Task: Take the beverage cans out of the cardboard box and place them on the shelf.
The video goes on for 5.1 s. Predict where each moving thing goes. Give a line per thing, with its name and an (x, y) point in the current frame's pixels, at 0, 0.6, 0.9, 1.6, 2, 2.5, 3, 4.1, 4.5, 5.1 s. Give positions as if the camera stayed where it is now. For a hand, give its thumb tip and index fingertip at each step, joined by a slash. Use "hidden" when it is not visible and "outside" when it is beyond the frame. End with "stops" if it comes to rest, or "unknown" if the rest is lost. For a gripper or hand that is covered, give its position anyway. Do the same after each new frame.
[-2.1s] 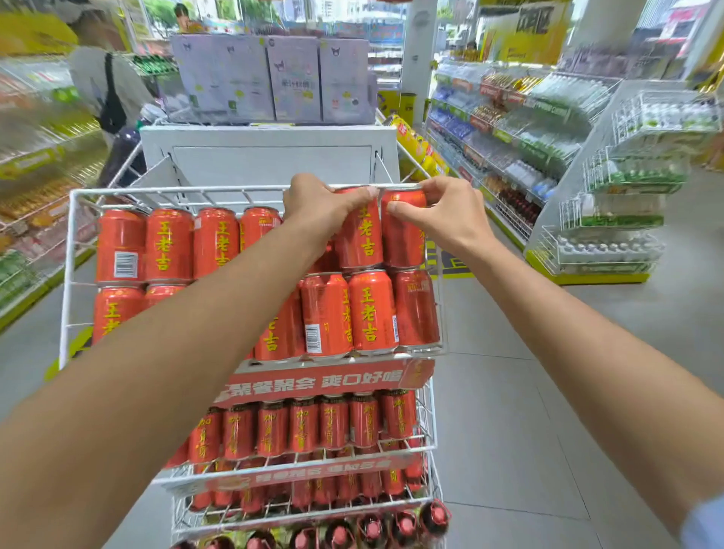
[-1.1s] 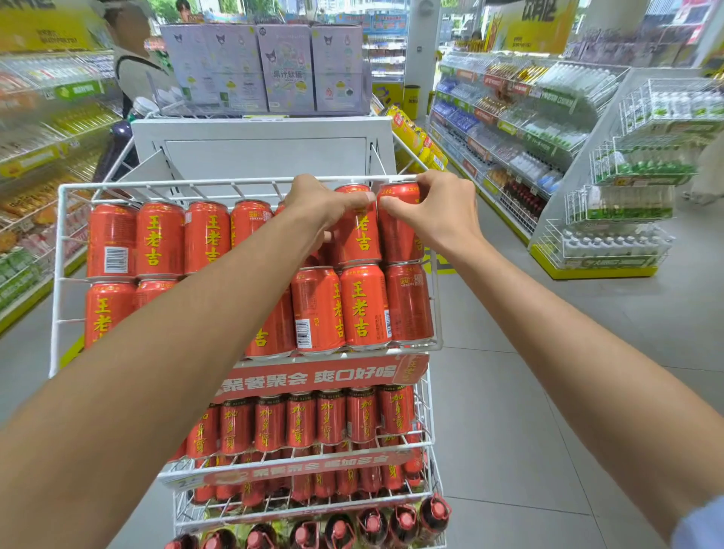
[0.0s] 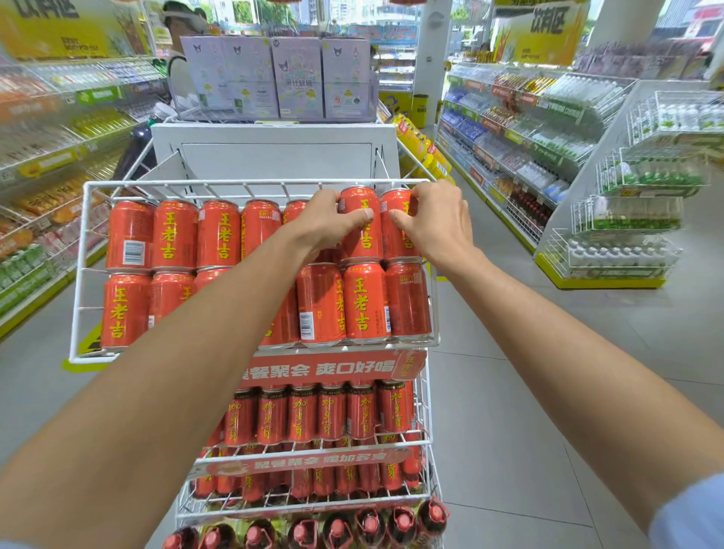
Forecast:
left hand: (373, 213)/(365, 213) (369, 215)/(342, 218) (335, 247)/(312, 229) (172, 548)/(169, 484) outside outside outside outside outside outside/(275, 515)
right hand: (388, 209)/(413, 207) (389, 214)/(415, 207) (390, 237)/(410, 236) outside/(310, 467) outside outside outside outside outside (298, 529)/(300, 508)

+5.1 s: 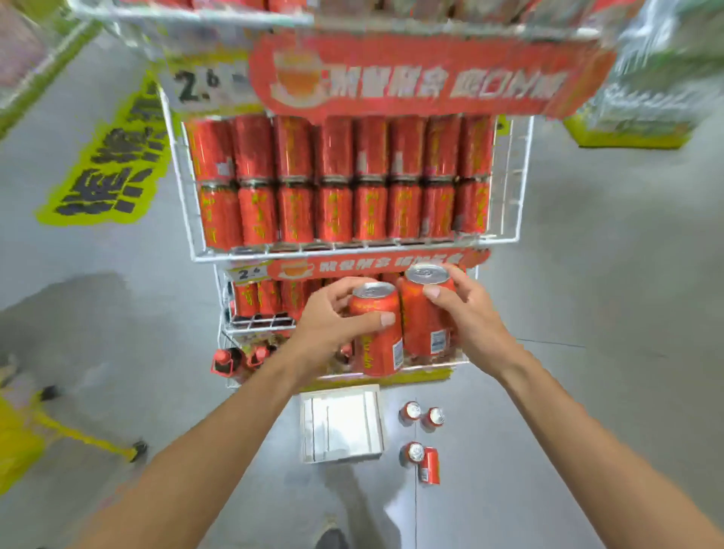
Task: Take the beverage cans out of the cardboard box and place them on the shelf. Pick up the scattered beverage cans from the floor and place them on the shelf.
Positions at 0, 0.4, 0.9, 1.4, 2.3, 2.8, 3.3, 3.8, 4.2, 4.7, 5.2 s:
red beverage can: (377, 329) (479, 82) outside outside outside outside outside outside stops
red beverage can: (427, 314) (614, 26) outside outside outside outside outside outside stops
left hand: (388, 322)/(379, 292) (501, 59)/(483, 29) outside outside outside outside outside outside (531, 348)/(488, 312) (441, 455)/(417, 436) (419, 417)/(407, 407)
right hand: (422, 292)/(416, 277) outside outside outside outside outside outside (683, 16)/outside (612, 326)/(621, 285) (486, 460)/(487, 432) (442, 423)/(450, 412)

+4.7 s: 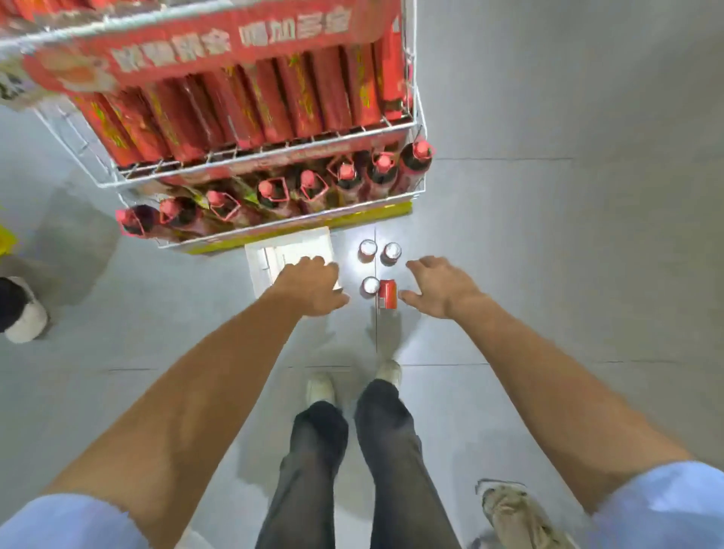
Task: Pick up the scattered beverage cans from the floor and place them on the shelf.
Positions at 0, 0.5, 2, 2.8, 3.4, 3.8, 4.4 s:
red beverage can: (366, 250) (366, 250) (300, 81) hidden hidden hidden hidden
red beverage can: (390, 254) (390, 254) (381, 52) hidden hidden hidden hidden
left hand: (347, 293)/(327, 276) (368, 253)/(357, 244) (318, 60)/(290, 28) unknown
right hand: (401, 292)/(410, 263) (394, 256)/(404, 244) outside unknown

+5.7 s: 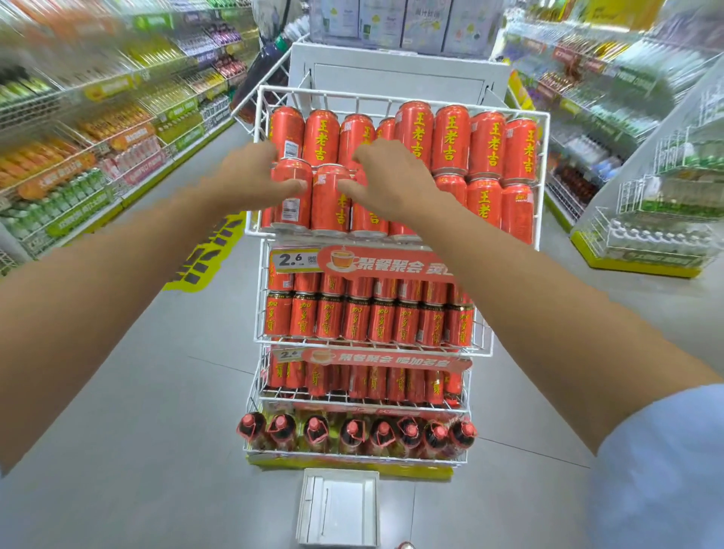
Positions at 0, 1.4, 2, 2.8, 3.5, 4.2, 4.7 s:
red beverage can: outside outside outside (425, 500) (448, 316) (356, 169) (335, 108)
red beverage can: outside outside outside (450, 513) (503, 321) (403, 173) (379, 105)
left hand: (305, 183)/(279, 173) (428, 533)/(417, 509) outside/(402, 546) (430, 518)/(428, 488) (475, 306)/(456, 282) (373, 147)/(366, 147) (347, 87)/(346, 89)
right hand: (339, 181)/(364, 171) (447, 534)/(458, 514) outside (439, 515)/(455, 489) (486, 314)/(504, 265) (381, 155)/(412, 135) (361, 84)/(386, 68)

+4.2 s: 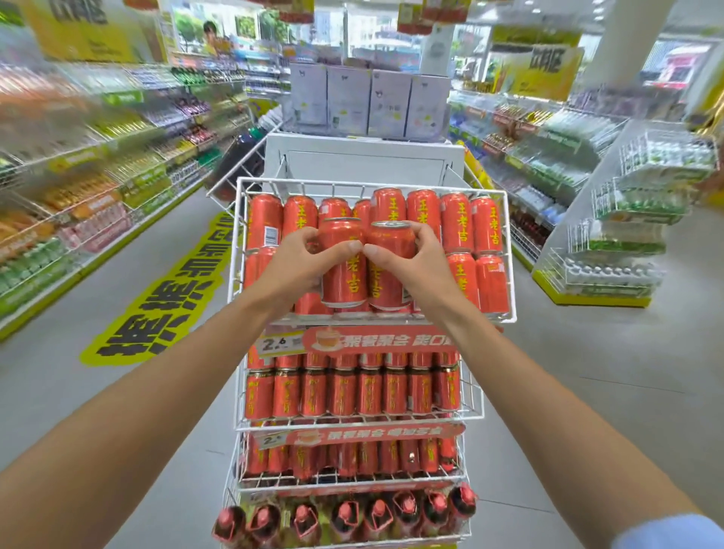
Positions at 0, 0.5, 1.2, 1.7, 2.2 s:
red beverage can: (343, 263) (318, 200) (314, 212) stops
red beverage can: (390, 266) (361, 198) (351, 208) (351, 209) (352, 214)
left hand: (359, 243)/(350, 239) (328, 186)/(327, 185) (327, 197)/(315, 198) (325, 199)/(318, 200) (328, 204)/(312, 203)
right hand: (367, 249)/(393, 225) (342, 184)/(363, 165) (334, 198)/(359, 177) (334, 197)/(358, 176) (346, 208)/(353, 193)

